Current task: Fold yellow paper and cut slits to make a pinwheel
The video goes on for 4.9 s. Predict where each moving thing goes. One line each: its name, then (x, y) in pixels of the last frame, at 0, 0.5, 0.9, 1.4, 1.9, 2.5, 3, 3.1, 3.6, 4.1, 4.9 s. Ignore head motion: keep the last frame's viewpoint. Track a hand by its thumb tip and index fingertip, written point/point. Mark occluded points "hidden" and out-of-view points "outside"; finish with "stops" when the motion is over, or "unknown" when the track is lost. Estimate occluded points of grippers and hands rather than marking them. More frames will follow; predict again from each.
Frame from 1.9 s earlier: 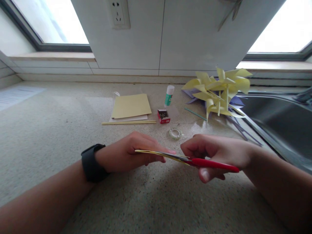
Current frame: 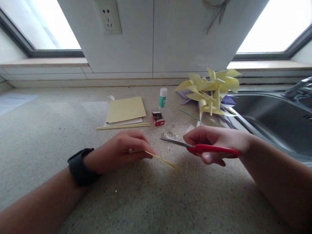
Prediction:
red-handled scissors: (199, 148) (220, 142) (217, 142) (219, 143) (220, 141) (217, 143) (211, 148) (213, 147) (219, 142) stops
folded yellow paper with slits: (156, 157) (154, 137) (152, 138) (152, 139) (151, 137) (152, 138) (160, 146) (159, 145) (152, 139) stops
left hand: (150, 156)/(157, 157) (143, 138)/(148, 136) (143, 138)/(149, 136) (144, 140)/(150, 137) (142, 138)/(147, 136) (144, 139)/(149, 138) (151, 147)/(158, 146) (149, 147)/(157, 145) (143, 139)/(149, 138) stops
right hand: (204, 166)/(203, 155) (225, 161)/(223, 149) (220, 158)/(220, 148) (221, 159)/(224, 149) (218, 156)/(224, 147) (219, 159)/(223, 149) (216, 168)/(218, 153) (217, 166)/(219, 152) (221, 158)/(227, 148) stops

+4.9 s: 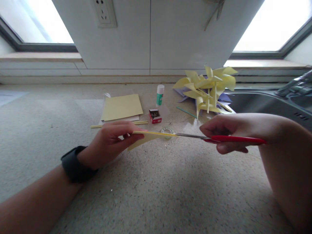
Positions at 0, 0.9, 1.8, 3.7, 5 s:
red-handled scissors: (216, 139) (201, 148) (195, 149) (218, 132) (218, 133)
folded yellow paper with slits: (149, 136) (160, 147) (159, 150) (147, 128) (146, 131)
left hand: (141, 137)/(146, 136) (145, 147)/(153, 148) (146, 147)/(158, 145) (138, 130)/(140, 135) (138, 129)/(140, 136)
right hand: (217, 155)/(222, 145) (209, 173)/(206, 153) (204, 171)/(202, 155) (230, 145)/(217, 145) (232, 146)/(216, 145)

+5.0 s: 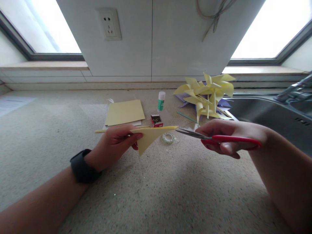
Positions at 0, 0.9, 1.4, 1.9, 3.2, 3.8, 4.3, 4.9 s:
red-handled scissors: (216, 139) (216, 139) (218, 139) (217, 139) (210, 147) (208, 149) (206, 149) (202, 151)
folded yellow paper with slits: (148, 136) (148, 136) (148, 138) (148, 139) (152, 147) (153, 149) (153, 149) (155, 152)
left hand: (140, 135)/(142, 141) (141, 135)/(142, 142) (141, 136)/(143, 142) (142, 136)/(142, 143) (143, 144)/(147, 147) (144, 147)/(144, 154) (146, 148)/(145, 155) (147, 151)/(149, 157)
right hand: (229, 152)/(215, 150) (226, 152)/(218, 149) (227, 151)/(219, 149) (229, 152)/(217, 149) (220, 164)/(212, 155) (219, 168)/(214, 155) (213, 167)/(211, 156) (212, 170)/(208, 159)

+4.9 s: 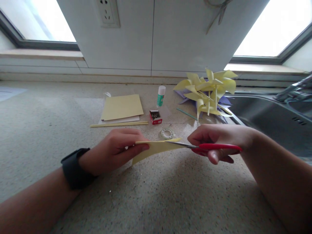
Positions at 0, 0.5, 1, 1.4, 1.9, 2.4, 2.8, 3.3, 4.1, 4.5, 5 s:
red-handled scissors: (202, 148) (203, 149) (202, 149) (200, 150) (198, 154) (197, 154) (195, 154) (194, 154) (190, 154) (185, 159) (208, 147)
folded yellow paper with slits: (154, 148) (156, 149) (156, 149) (156, 149) (157, 155) (157, 156) (157, 157) (159, 158) (156, 155) (150, 149) (144, 144)
left hand: (145, 147)/(147, 153) (145, 148)/(152, 151) (147, 150)/(151, 154) (147, 150)/(148, 156) (149, 153)/(147, 161) (150, 154)/(147, 162) (151, 153)/(144, 163) (151, 155)/(144, 165) (152, 157)/(145, 164) (154, 154)/(164, 155) (146, 151)/(153, 138)
right hand: (214, 167)/(208, 156) (221, 166)/(208, 159) (217, 168)/(207, 158) (213, 170)/(206, 159) (212, 177)/(205, 161) (210, 179)/(202, 163) (209, 182)/(200, 164) (206, 185)/(200, 165) (197, 183)/(197, 162) (188, 182)/(191, 158) (197, 148)/(209, 148)

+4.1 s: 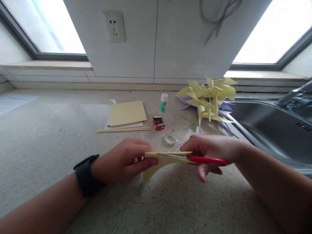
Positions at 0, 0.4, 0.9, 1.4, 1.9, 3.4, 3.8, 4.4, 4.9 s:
red-handled scissors: (193, 160) (188, 163) (205, 149) (225, 182) (243, 216) stops
folded yellow paper with slits: (160, 161) (155, 155) (148, 150) outside hidden hidden hidden hidden hidden
left hand: (156, 163)/(150, 170) (158, 160)/(168, 161) (150, 157)/(157, 144) outside unknown
right hand: (200, 189)/(200, 168) (191, 188)/(194, 164) (200, 154)/(211, 154) (231, 185)/(227, 187) (258, 227)/(243, 206) unknown

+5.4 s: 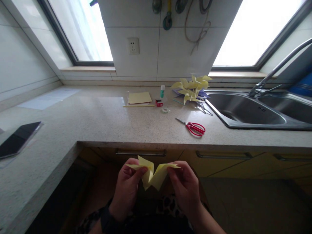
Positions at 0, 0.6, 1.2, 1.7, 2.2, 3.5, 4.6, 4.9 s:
folded yellow paper with slits: (153, 175) (152, 169) (153, 176) (156, 174) (155, 169) (155, 167) (155, 172) (156, 173)
left hand: (146, 167)/(140, 168) (140, 163)/(136, 167) (144, 163)/(139, 164) (146, 172)/(142, 176) (143, 172)/(139, 169) (150, 167)/(149, 157) (151, 171)/(150, 165) (153, 172)/(152, 173)
right hand: (169, 169)/(170, 167) (174, 166)/(174, 168) (161, 172)/(166, 166) (165, 175)/(169, 177) (165, 177)/(162, 171) (167, 168)/(166, 160) (165, 171)/(161, 166) (163, 173)/(160, 164)

